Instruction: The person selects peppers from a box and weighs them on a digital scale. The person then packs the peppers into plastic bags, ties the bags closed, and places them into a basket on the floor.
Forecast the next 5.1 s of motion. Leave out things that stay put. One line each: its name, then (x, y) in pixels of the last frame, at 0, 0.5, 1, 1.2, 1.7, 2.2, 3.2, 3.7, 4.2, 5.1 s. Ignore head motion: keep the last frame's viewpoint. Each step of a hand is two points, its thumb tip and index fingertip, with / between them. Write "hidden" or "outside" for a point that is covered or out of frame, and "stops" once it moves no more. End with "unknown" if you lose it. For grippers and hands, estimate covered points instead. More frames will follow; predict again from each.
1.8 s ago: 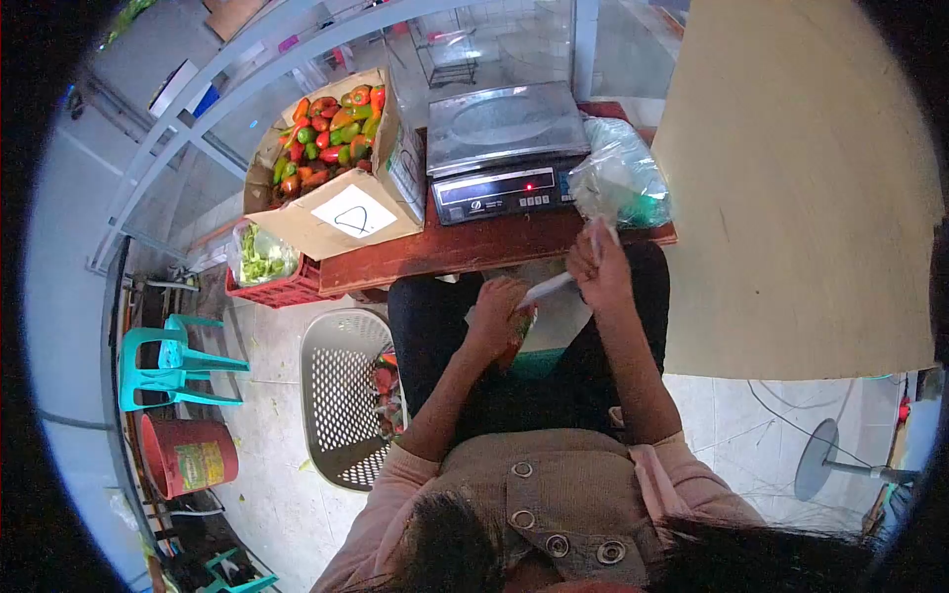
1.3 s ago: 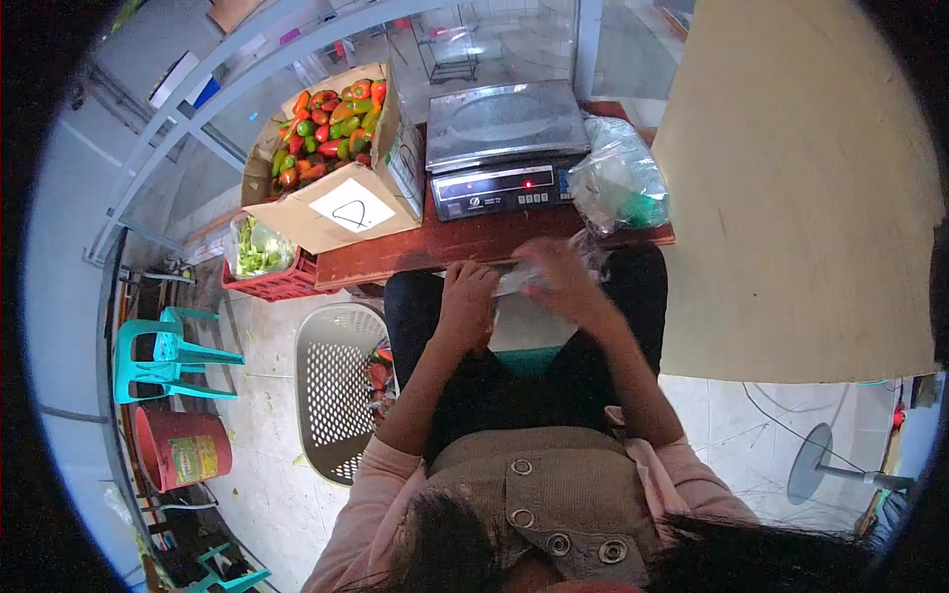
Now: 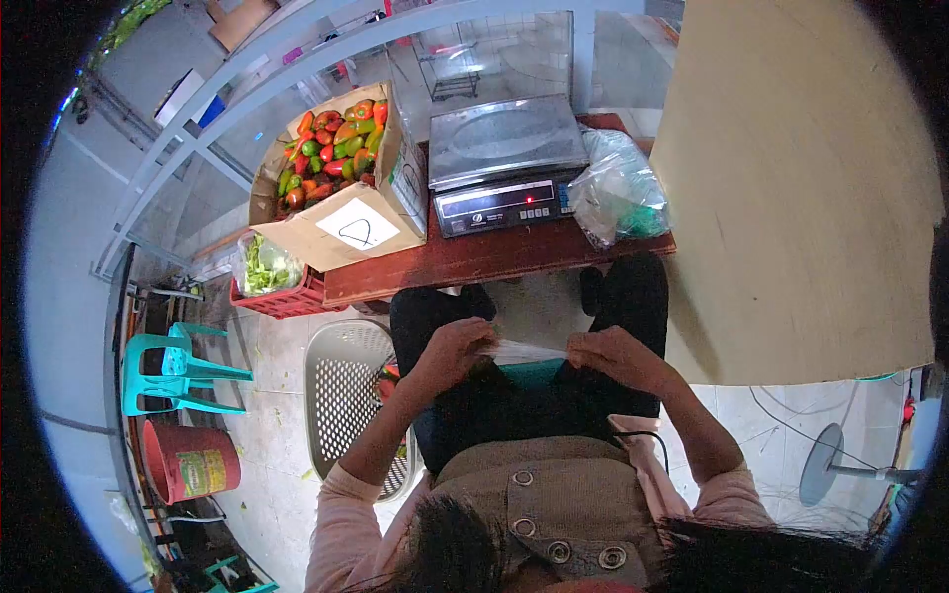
clear plastic bag of peppers: (486, 360) (567, 344) (529, 243) (535, 243) (569, 325) (565, 267) (532, 272) (590, 327) (522, 311) (525, 276)
left hand: (489, 349)/(492, 338) (555, 313)/(548, 292) (494, 200)/(491, 215) (499, 219)/(488, 229) (568, 314)/(550, 295) (537, 219)/(520, 209) (511, 247)/(504, 240) (548, 265)/(538, 254) (518, 303)/(509, 295) (499, 276)/(494, 280)
right hand: (573, 356)/(580, 356) (593, 233)/(581, 224) (513, 274)/(505, 290) (517, 286)/(515, 286) (574, 242)/(563, 251) (546, 271)/(519, 278) (545, 270)/(529, 290) (547, 283)/(518, 295) (533, 297)/(541, 290) (512, 291)/(505, 309)

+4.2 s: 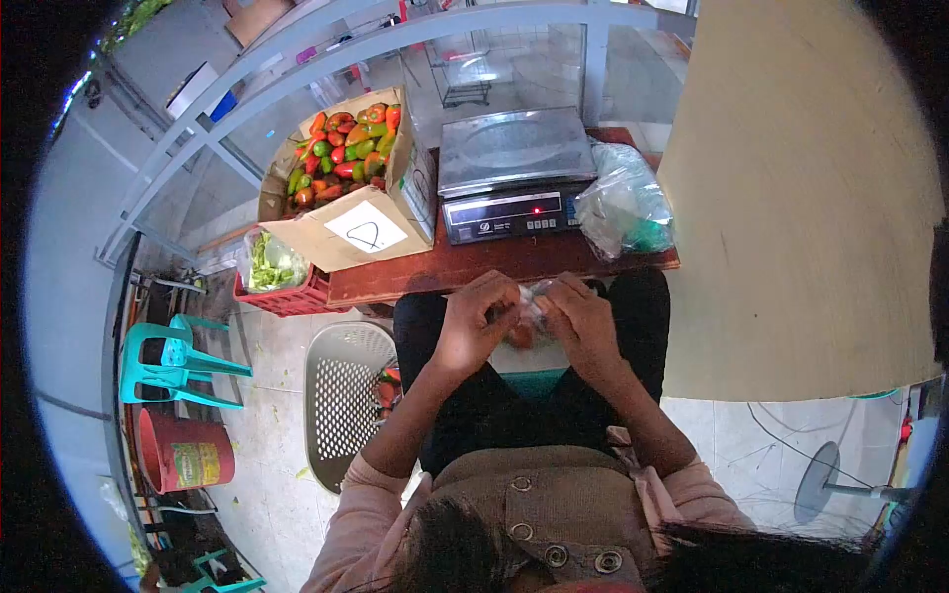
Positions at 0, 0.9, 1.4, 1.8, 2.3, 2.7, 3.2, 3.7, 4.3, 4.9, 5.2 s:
clear plastic bag of peppers: (526, 320) (530, 285) (510, 337) (473, 327) (441, 331) (433, 332) (437, 340) (441, 347) (422, 333) (434, 344) (436, 344)
left hand: (523, 312)/(515, 304) (505, 285)/(500, 289) (506, 318)/(497, 311) (466, 312)/(454, 309) (430, 322)/(423, 317) (427, 329)/(418, 310) (422, 316)/(417, 305) (424, 313)/(417, 313) (404, 308)/(398, 306) (410, 313)/(404, 310) (419, 316)/(413, 311)
right hand: (538, 307)/(546, 300) (517, 300)/(509, 318) (518, 301)/(524, 304) (470, 292)/(471, 304) (436, 307)/(440, 302) (429, 310)/(428, 303) (427, 308)/(433, 303) (430, 308)/(433, 299) (415, 308)/(420, 298) (419, 305)/(426, 297) (425, 303)/(431, 297)

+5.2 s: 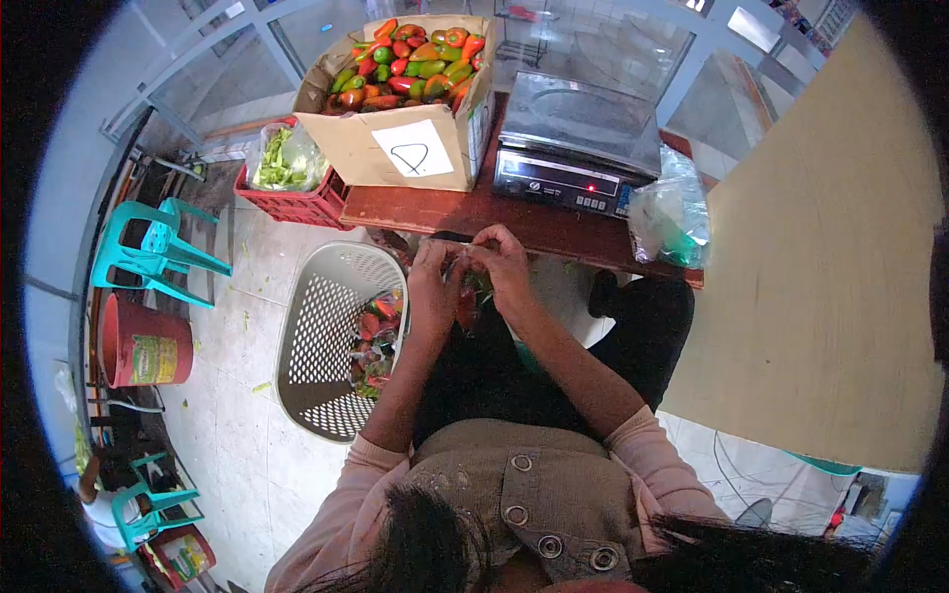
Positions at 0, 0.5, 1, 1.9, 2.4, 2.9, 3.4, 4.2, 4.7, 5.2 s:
clear plastic bag of peppers: (470, 295) (477, 301) (460, 286) hidden hidden hidden (549, 337) (552, 347) (562, 333) (567, 324)
left hand: (460, 261)/(458, 254) (453, 254)/(450, 254) (444, 242)/(441, 244) (495, 277)/(497, 258) (496, 283)/(494, 274) (517, 304)/(522, 293) (544, 297)/(546, 288) (542, 311)/(545, 300) (540, 296)/(548, 289) (544, 292)/(551, 289)
right hand: (469, 248)/(476, 243) (465, 265)/(469, 257) (453, 260)/(459, 256) (495, 260)/(502, 261) (503, 268)/(508, 265) (523, 303)/(521, 312) (567, 298)/(564, 310) (570, 305)/(569, 323) (575, 295)/(573, 312) (600, 284)/(593, 298)

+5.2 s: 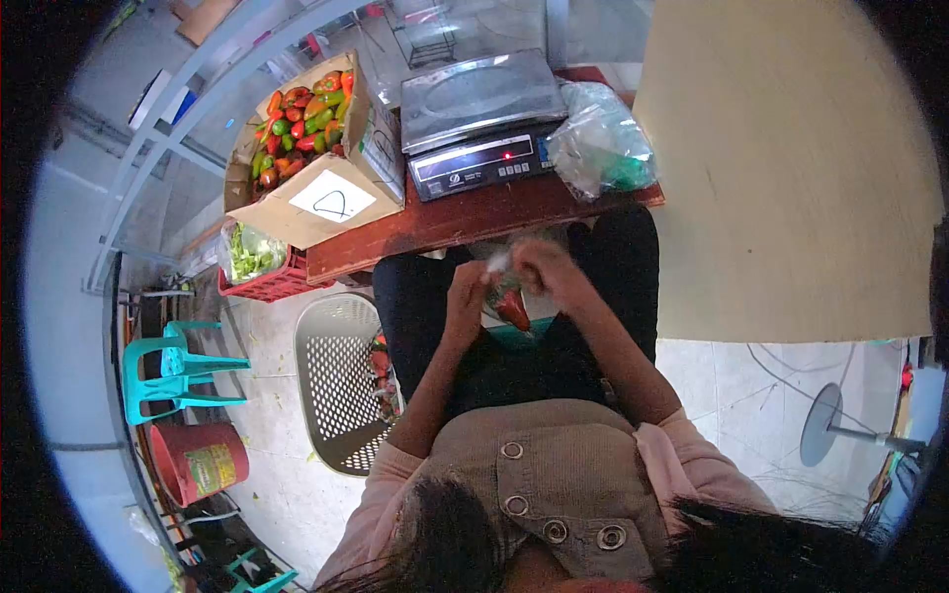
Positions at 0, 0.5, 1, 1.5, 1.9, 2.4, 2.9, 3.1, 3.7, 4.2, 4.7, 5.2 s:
clear plastic bag of peppers: (506, 298) (473, 287) (403, 321) (323, 376) (391, 367) (383, 368) stops
left hand: (483, 275)/(491, 269) (426, 252)/(450, 259) (401, 303)/(428, 272) (327, 381)/(335, 375) (394, 372)/(398, 368) (395, 352)/(395, 347) (352, 340)/(345, 329) (400, 317)/(395, 301) unknown
right hand: (524, 247)/(524, 263) (509, 258)/(490, 254) (464, 303)/(459, 262) (632, 247)/(646, 226) (636, 235)/(650, 218) (637, 233)/(650, 215) (594, 227)/(601, 206) (588, 227)/(593, 217) (578, 227)/(582, 217) stops

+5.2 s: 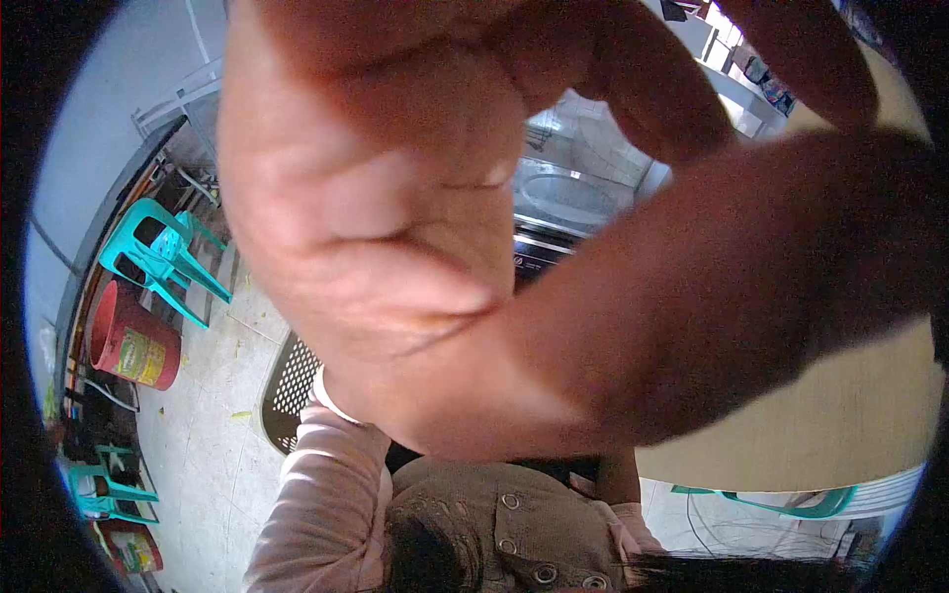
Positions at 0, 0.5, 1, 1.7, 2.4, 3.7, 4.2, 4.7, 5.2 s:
right hand: (602, 345)/(606, 340) (722, 275)/(714, 257) unknown

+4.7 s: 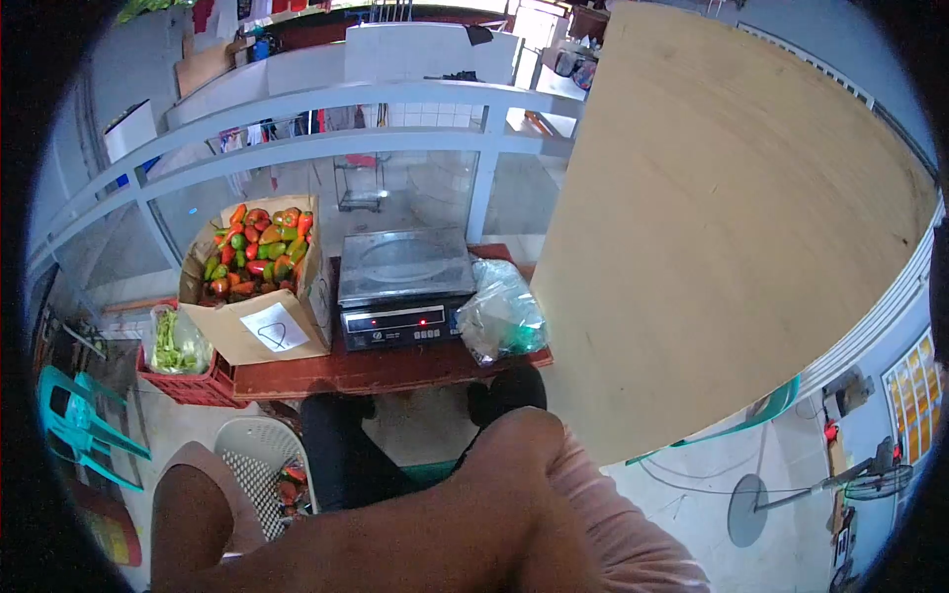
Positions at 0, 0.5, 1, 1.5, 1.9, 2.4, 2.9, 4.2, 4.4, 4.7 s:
empty clear plastic bag: hidden hidden hidden hidden hidden (500, 282) (520, 257) (374, 393) (356, 388) (351, 393)
right hand: (308, 581)/(271, 565) (380, 530)/(314, 489) (521, 576)/(471, 570) (489, 372)/(493, 373) (505, 333)/(504, 321) (518, 277)/(520, 279) (537, 241)/(534, 242) (397, 430)/(395, 426) (418, 400)/(411, 404) (409, 409)/(386, 398)

